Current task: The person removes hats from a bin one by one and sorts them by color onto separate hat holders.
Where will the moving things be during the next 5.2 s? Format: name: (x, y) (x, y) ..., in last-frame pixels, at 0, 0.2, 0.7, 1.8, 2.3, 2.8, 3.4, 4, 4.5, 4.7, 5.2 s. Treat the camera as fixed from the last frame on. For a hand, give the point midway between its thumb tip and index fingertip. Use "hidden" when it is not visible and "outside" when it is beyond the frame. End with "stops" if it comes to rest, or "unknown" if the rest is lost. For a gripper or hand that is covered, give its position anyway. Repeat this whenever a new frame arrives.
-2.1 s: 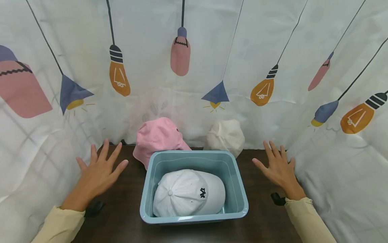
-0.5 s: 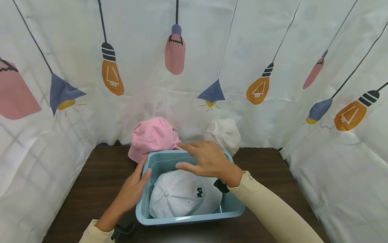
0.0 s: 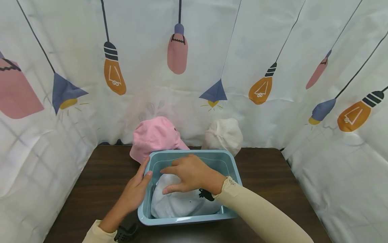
white baseball cap with black logo: (184, 198) (184, 198) (183, 198) (183, 197) (183, 197) (183, 197) (183, 197) (183, 196) (184, 192) (184, 190) (188, 184)
right hand: (155, 185) (154, 192) (159, 198) (165, 199) (166, 197) (167, 196) (169, 195) (170, 191) (177, 185) (180, 181) (191, 172)

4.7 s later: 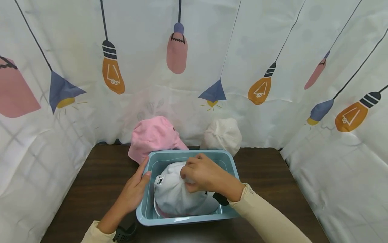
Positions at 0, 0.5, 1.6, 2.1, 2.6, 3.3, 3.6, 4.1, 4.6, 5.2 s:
white baseball cap with black logo: (184, 190) (188, 184) (200, 166) (215, 155) (231, 143) (249, 135) (253, 128) (241, 124) (229, 129) (226, 135)
right hand: (179, 181) (190, 172) (219, 152) (237, 137) (256, 123) (271, 113) (271, 110) (257, 105) (238, 110) (229, 117)

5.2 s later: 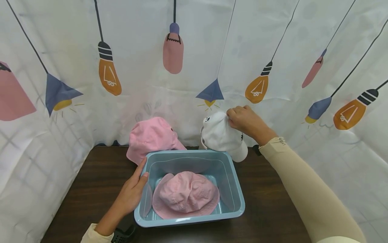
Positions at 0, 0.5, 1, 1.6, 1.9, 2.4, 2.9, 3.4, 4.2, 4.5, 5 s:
right hand: (226, 117) (221, 120) (238, 112) (254, 146) (238, 159) (242, 151) (241, 149) (235, 154) (251, 138) (237, 128) (197, 147)

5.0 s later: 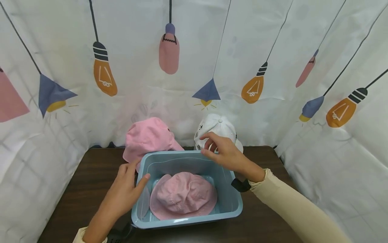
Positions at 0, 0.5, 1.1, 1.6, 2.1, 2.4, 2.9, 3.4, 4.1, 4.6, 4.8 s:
pink bucket hat: (183, 195) (183, 195) (183, 195) (183, 195) (183, 196) (183, 194) (186, 185) (175, 152) (158, 115) (147, 123) (147, 128)
left hand: (138, 168) (141, 172) (139, 173) (140, 173) (140, 173) (139, 177) stops
right hand: (194, 147) (173, 177) (178, 195) (180, 192) (181, 189) (183, 182) (189, 165) (187, 128) (167, 94) (154, 105) (152, 110)

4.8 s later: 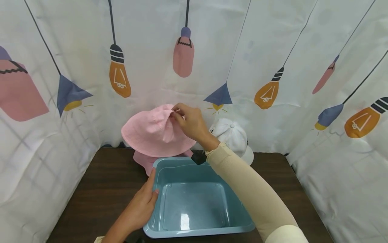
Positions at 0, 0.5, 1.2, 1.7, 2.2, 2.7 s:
right hand: (165, 113) (164, 113) (161, 127) (171, 120) (184, 143) (177, 151)

